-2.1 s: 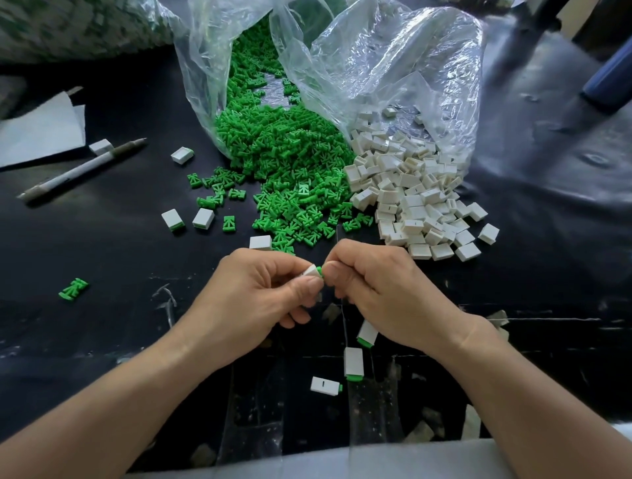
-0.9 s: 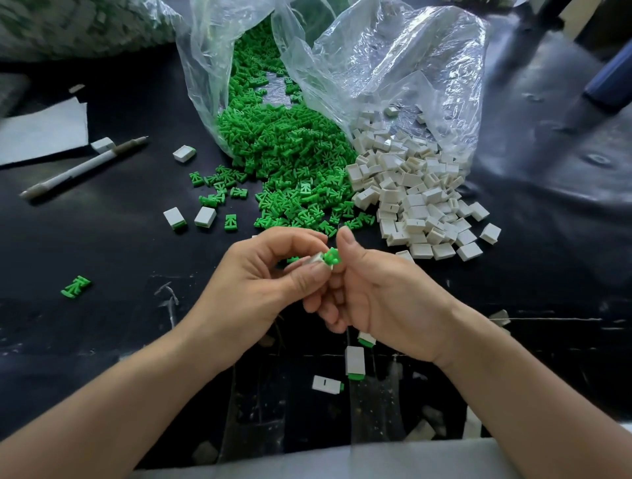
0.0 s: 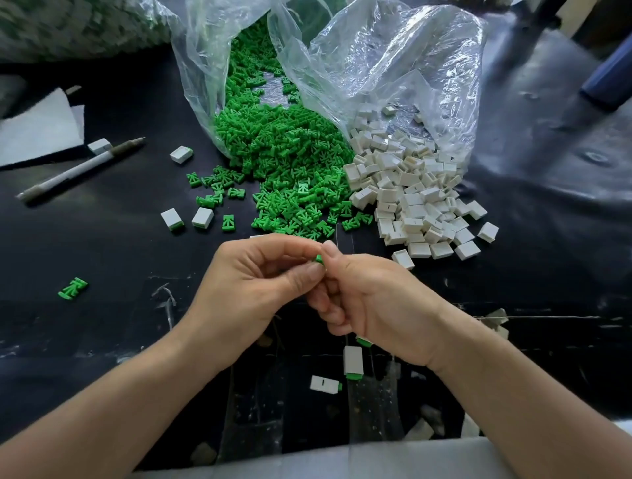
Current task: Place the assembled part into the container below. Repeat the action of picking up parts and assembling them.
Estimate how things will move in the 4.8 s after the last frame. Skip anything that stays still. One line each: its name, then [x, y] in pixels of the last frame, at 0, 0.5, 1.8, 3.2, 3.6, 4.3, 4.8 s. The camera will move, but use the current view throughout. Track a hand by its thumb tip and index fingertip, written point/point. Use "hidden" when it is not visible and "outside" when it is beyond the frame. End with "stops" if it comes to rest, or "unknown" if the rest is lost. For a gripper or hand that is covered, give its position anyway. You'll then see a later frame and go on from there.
white plastic block: [316, 269] [319, 274] [312, 271] [333, 365] stops
green plastic clip: [319, 259] [317, 263] hidden [338, 351] stops
white plastic block: hidden hidden hidden hidden [346, 218] [307, 270] [311, 265]
left hand: [322, 273]/[335, 259] [324, 271]/[333, 255] [302, 275]/[330, 272] [359, 317]/[365, 318] [324, 274]/[326, 228] [316, 287]/[305, 276] [318, 278]/[322, 266]
right hand: [321, 245]/[309, 288] [317, 252]/[308, 294] [293, 271]/[285, 274] [376, 221]/[362, 207] [344, 210]/[340, 198] [352, 226]/[349, 210] [347, 222]/[353, 219]

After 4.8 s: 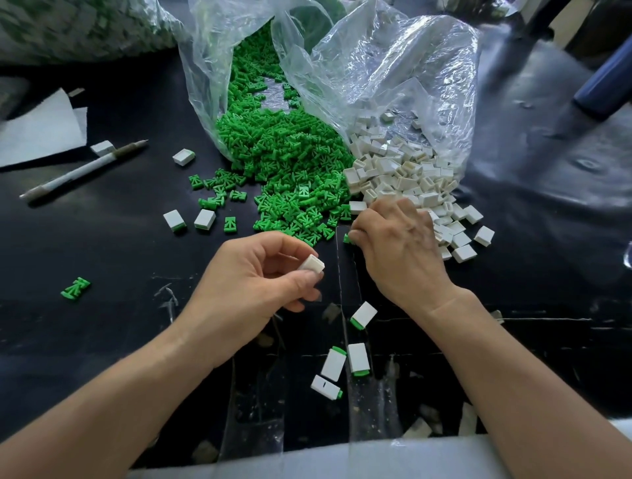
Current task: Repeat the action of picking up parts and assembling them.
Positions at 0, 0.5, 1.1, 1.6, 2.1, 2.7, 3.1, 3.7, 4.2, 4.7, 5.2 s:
white plastic block: [312, 266] [308, 265] [308, 264] [306, 265] [309, 266] [313, 268] [313, 267] [313, 267] [316, 271] [320, 276] hidden
green plastic clip: [348, 238] [349, 239] [327, 249] [318, 262] [320, 264] [321, 266] [333, 264] [327, 264] [323, 264] [320, 263] hidden
left hand: [319, 279]/[323, 267] [319, 276]/[320, 269] [318, 273]/[321, 265] [320, 274]/[322, 266] [320, 277]/[328, 273] [328, 282]/[332, 278] [336, 284]/[338, 267] [330, 279]/[338, 262] [332, 280]/[343, 267] [318, 271]/[337, 261] [314, 277]/[332, 270]
right hand: [347, 225]/[352, 222] [351, 226]/[334, 236] [323, 249]/[316, 243] [315, 264]/[311, 258] [321, 259]/[321, 276] [316, 261]/[326, 280] [343, 225]/[291, 258] [330, 235]/[301, 297] [317, 246]/[291, 296] [313, 249]/[296, 289] [307, 258]/[310, 296]

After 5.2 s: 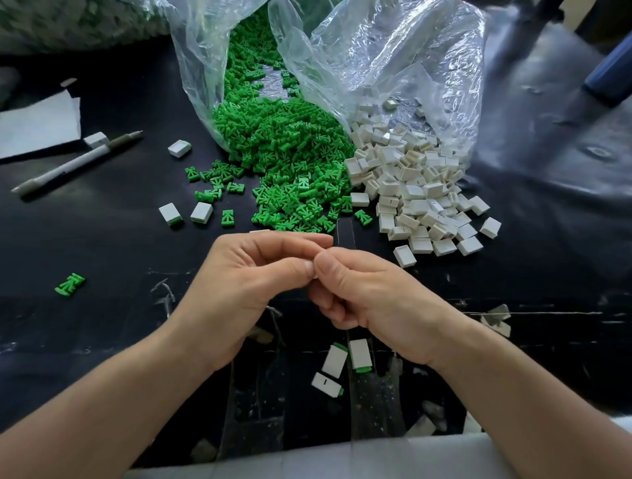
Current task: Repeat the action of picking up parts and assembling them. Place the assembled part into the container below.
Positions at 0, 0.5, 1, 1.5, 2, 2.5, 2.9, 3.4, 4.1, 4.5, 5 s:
white plastic block: hidden hidden hidden [320, 269] [333, 271] [371, 381] stops
green plastic clip: hidden hidden hidden hidden [327, 257] [388, 382] stops
white plastic block: [405, 256] [405, 256] [405, 256] [405, 256] [405, 256] [402, 253] [337, 265] [322, 267] [331, 278] [321, 264] [306, 254]
green plastic clip: hidden hidden hidden hidden hidden hidden hidden hidden [326, 225] [333, 220] [332, 236]
left hand: [314, 272]/[332, 265] [316, 271]/[339, 259] [320, 278]/[339, 262] [319, 267]/[339, 248] [327, 276]/[341, 269] [346, 304]/[355, 309] [345, 297]/[354, 237] [332, 281]/[336, 260] [331, 285]/[338, 269] [326, 276]/[326, 257] [320, 261]/[321, 250]
right hand: [306, 253]/[310, 292] [303, 255]/[302, 278] [303, 256]/[299, 277] [324, 238]/[296, 287] [381, 190]/[367, 235] [382, 259]/[390, 244] [325, 254]/[324, 264] [322, 246]/[317, 267] [320, 229]/[321, 208] [338, 223]/[340, 219] [332, 236]/[329, 223]

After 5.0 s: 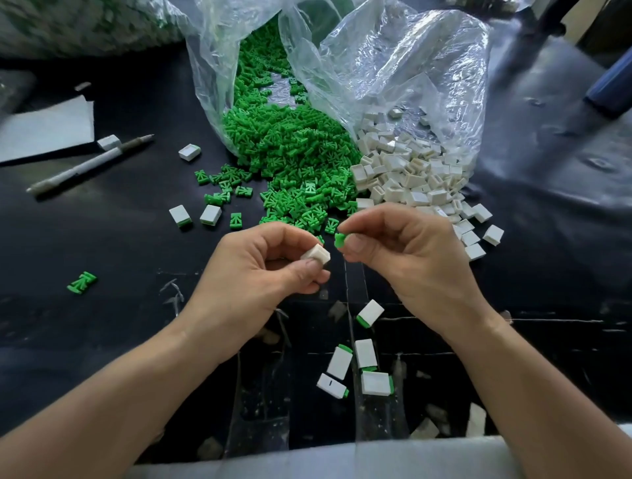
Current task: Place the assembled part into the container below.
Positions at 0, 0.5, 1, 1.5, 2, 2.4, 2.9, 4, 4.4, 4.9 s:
white plastic block: [316, 256] [319, 261] [321, 275] [322, 270] [328, 260] hidden hidden [328, 269] [326, 273] [322, 271]
green plastic clip: [340, 240] [327, 258] [329, 275] [329, 269] [338, 257] [330, 261] [332, 259] [325, 258] [322, 262] hidden
left hand: [327, 264]/[329, 254] [330, 274]/[333, 261] [330, 287]/[336, 289] [332, 287]/[339, 283] [331, 274]/[344, 260] [333, 270]/[345, 262] [333, 270]/[348, 255] [330, 269]/[356, 246] [326, 266]/[356, 251] [332, 278]/[354, 257]
right hand: [340, 240]/[337, 227] [326, 256]/[322, 256] [331, 268]/[338, 284] [326, 267]/[333, 284] [343, 222]/[301, 295] [332, 232]/[311, 298] [330, 223]/[280, 274] [330, 239]/[308, 289] [329, 249]/[306, 294] [326, 248]/[300, 279]

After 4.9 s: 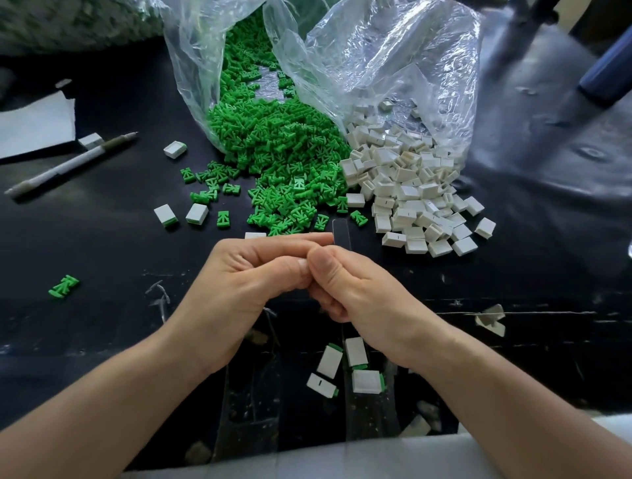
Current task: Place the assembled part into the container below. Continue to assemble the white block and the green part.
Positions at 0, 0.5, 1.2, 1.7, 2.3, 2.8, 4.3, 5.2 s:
white plastic block: [308, 270] [304, 268] [312, 269] [315, 261] [348, 355] [354, 393] stops
green plastic clip: hidden hidden [309, 255] [318, 247] [359, 346] [366, 407] stops
white plastic block: [394, 239] [394, 239] [394, 239] [394, 239] [393, 238] [331, 254] [309, 274] [300, 254]
green plastic clip: [321, 222] [321, 222] [321, 222] [321, 222] [321, 222] [321, 222] [338, 243] [326, 243]
left hand: [318, 277]/[341, 254] [315, 277]/[342, 263] [307, 263]/[340, 245] [315, 276]/[330, 248] [373, 333]/[368, 307] [326, 286]/[330, 238] [317, 285]/[319, 276] [303, 258]/[310, 250]
right hand: [311, 246]/[287, 278] [314, 249]/[290, 274] [315, 235]/[279, 270] [366, 210]/[370, 225] [383, 236]/[384, 225] [331, 254]/[336, 240] [327, 244]/[329, 233] [325, 242]/[318, 232]

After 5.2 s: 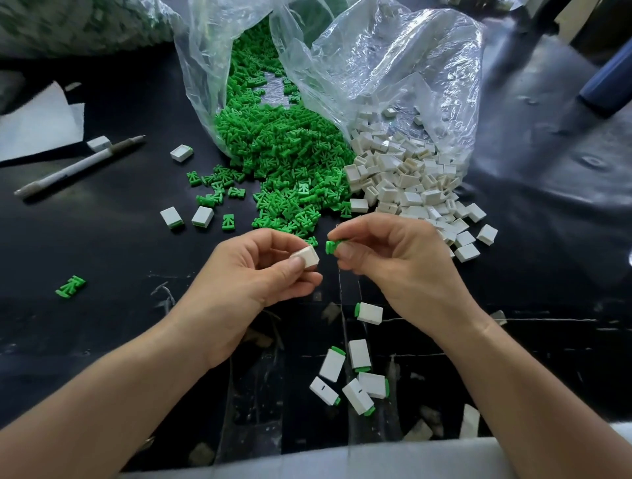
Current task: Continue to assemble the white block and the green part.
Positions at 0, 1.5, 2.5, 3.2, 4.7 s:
white plastic block: [305, 258] [311, 288] [308, 268] [321, 270] [320, 275]
green plastic clip: [332, 247] [322, 286] [324, 265] [319, 257] [317, 258]
left hand: [308, 261]/[314, 254] [317, 299]/[321, 303] [328, 279]/[343, 264] [325, 265]/[345, 248] [320, 272]/[345, 256]
right hand: [329, 246]/[323, 236] [321, 282]/[333, 294] [328, 242]/[299, 297] [310, 236]/[301, 291] [323, 238]/[291, 277]

